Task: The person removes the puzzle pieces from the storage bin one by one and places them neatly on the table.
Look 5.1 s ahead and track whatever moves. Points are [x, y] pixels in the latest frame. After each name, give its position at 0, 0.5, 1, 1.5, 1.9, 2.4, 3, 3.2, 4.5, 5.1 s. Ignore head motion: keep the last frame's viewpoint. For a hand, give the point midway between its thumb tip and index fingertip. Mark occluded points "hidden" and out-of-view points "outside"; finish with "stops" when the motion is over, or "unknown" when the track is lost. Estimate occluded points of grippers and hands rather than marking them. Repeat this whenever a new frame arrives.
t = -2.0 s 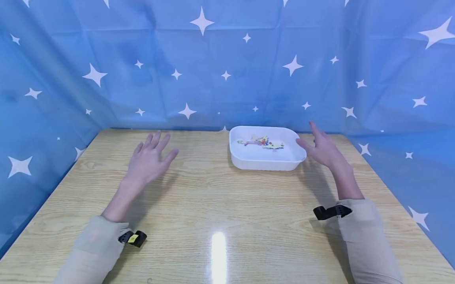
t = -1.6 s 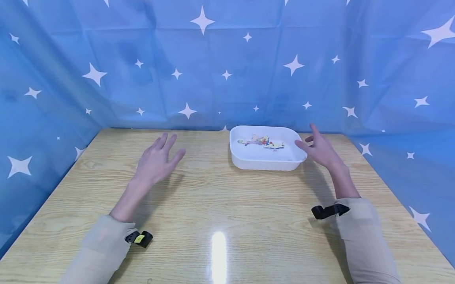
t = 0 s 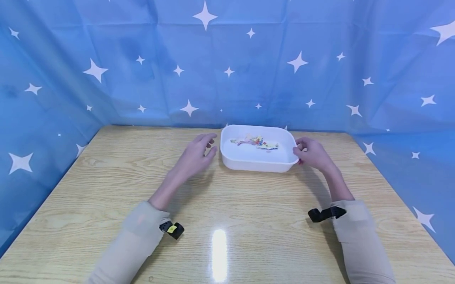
white plastic storage bin: [259, 148] [254, 151] [251, 152] stops
curved purple puzzle piece: [242, 142] [242, 142] [242, 142] [242, 142] [240, 145] [240, 154] [241, 150] [244, 146] [225, 134] [204, 134]
left hand: [222, 142] [234, 140] [242, 141] [243, 140] [243, 144] [245, 151] [248, 151] [251, 147] [229, 134] [207, 133]
right hand: [300, 147] [293, 148] stops

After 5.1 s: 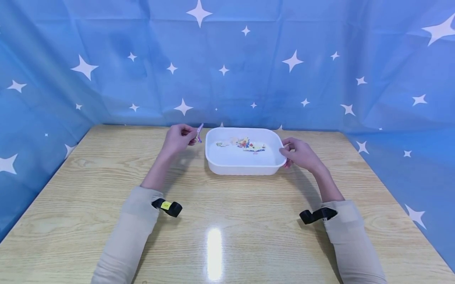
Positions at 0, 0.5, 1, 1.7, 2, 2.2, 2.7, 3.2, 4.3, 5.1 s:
curved purple puzzle piece: [199, 133] [195, 144] [195, 145] stops
left hand: [202, 133] [196, 143] [196, 146] [199, 136] [206, 131] [213, 130] [232, 133] [235, 137] [235, 147] [238, 153]

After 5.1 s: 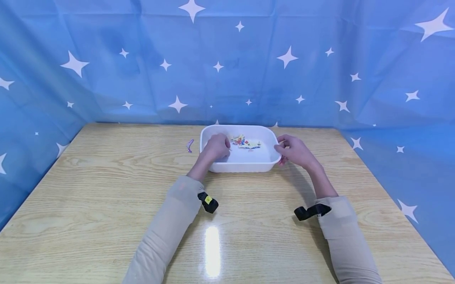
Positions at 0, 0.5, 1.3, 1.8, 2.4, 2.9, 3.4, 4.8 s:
small pale green puzzle piece: hidden [232, 141] [228, 134] [211, 134] [193, 135] [183, 143] [179, 146] hidden
left hand: [233, 151] [239, 145] [233, 132] [218, 130] [198, 132] [187, 139] [183, 144] [195, 129]

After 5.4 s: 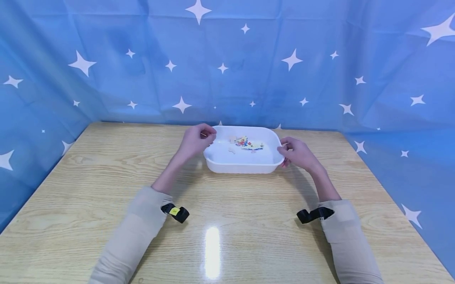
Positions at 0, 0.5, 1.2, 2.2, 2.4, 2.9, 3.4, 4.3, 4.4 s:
small pink-purple puzzle piece: [238, 144] [238, 144] [238, 144] [240, 144] [240, 144] [241, 144] [238, 142] [213, 131] [209, 130]
left hand: [220, 134] [235, 138] [238, 145] [245, 146] [246, 145] [246, 144] [242, 139] [217, 131] [213, 130]

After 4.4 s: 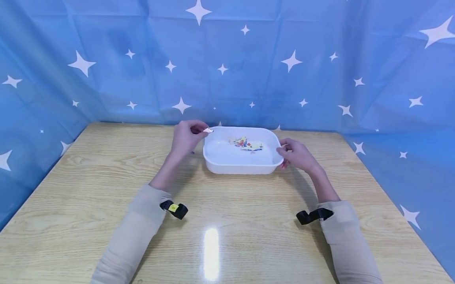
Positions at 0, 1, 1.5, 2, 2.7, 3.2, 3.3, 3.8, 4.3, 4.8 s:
small pink-purple puzzle piece: [208, 131] [173, 140] [173, 145] stops
multicolored spotted puzzle piece: [242, 142] [242, 142] [242, 142] [242, 142] [242, 142] [242, 142] [242, 142] [242, 142] [242, 142] [233, 143]
left hand: [212, 130] [175, 141] [175, 146] [176, 143] [198, 132] [219, 133] [223, 135] [235, 136] [237, 137] [237, 144]

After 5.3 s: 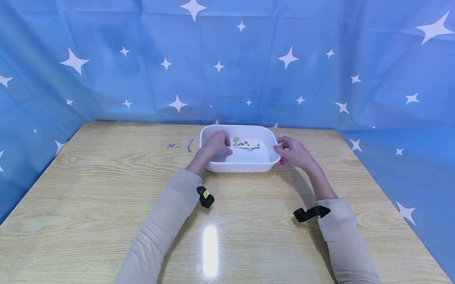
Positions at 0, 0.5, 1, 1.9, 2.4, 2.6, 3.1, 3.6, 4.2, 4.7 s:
multicolored spotted puzzle piece: [230, 141] [231, 141] [233, 141] [232, 140] [228, 135] [225, 133] [206, 131] [184, 131] [162, 138] [158, 144]
left hand: [235, 149] [238, 143] [241, 143] [240, 142] [237, 136] [234, 135] [215, 132] [193, 132] [170, 139] [166, 144]

